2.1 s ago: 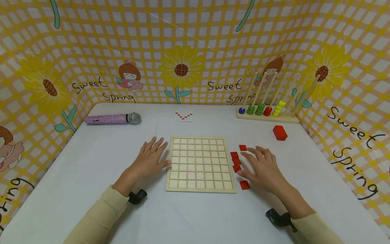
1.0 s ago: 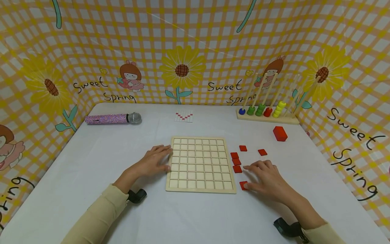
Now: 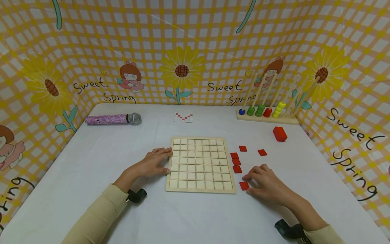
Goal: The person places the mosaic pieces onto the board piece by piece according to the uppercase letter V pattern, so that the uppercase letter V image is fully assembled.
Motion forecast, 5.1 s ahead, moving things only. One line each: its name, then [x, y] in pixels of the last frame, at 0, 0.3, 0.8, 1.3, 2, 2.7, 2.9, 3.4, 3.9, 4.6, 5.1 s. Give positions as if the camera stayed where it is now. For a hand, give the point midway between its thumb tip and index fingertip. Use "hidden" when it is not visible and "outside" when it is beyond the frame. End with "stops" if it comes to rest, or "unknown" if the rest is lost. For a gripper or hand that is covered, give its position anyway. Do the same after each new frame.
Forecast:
red square mosaic tile: [244, 186] [244, 185] [244, 185] [242, 183] [231, 177] [217, 173] [214, 172] [207, 173] [203, 175] stops
right hand: [254, 185] [253, 185] [253, 185] [252, 183] [241, 177] [227, 174] [225, 173] [218, 173] [214, 174] [211, 176] [211, 176]

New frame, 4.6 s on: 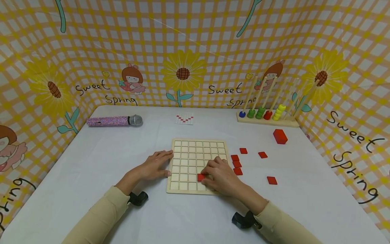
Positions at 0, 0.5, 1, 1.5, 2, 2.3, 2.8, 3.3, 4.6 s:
right hand: [212, 177] [211, 177] [214, 176] [224, 173] [234, 173] [241, 173] [249, 173] stops

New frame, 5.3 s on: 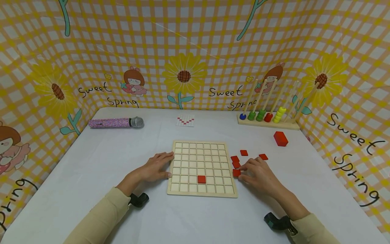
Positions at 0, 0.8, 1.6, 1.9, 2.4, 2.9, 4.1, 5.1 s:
red square mosaic tile: [236, 174] [224, 173] [210, 174] [206, 173] [199, 173] [195, 172] stops
right hand: [248, 173] [237, 173] [222, 174] [218, 174] [212, 172] [207, 172] [205, 171] [219, 166]

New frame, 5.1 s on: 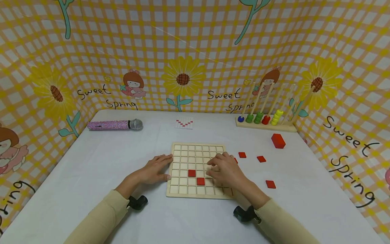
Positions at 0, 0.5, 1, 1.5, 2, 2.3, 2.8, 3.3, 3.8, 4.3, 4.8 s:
red square mosaic tile: [243, 155] [243, 155] [243, 155] [243, 155] [243, 155] [242, 155] [242, 155] [242, 156] [240, 155] [229, 159] [220, 164]
right hand: [217, 168] [232, 161] [242, 157] [249, 155] [251, 154] [252, 155] [254, 156] [253, 156] [250, 156] [241, 159] [231, 164]

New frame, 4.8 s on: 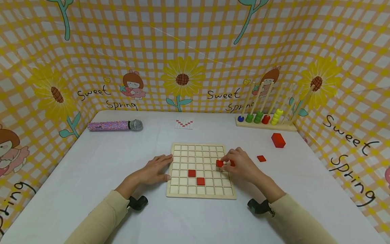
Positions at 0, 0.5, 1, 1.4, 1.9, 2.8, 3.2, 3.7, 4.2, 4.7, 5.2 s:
red square mosaic tile: [219, 163] [210, 167] [203, 169] [199, 170] [192, 168] [185, 166] stops
right hand: [231, 164] [222, 168] [215, 170] [210, 170] [204, 168] [198, 166] [196, 166] [196, 166] [196, 165] [197, 164] [206, 162]

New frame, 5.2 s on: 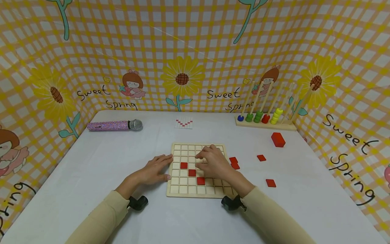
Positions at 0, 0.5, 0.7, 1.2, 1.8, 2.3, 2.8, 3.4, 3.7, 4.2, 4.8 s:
right hand: [206, 161] [219, 163] [224, 164] [242, 168] [259, 173] [268, 177] [273, 180] [278, 183] [280, 183] [281, 184] [278, 182]

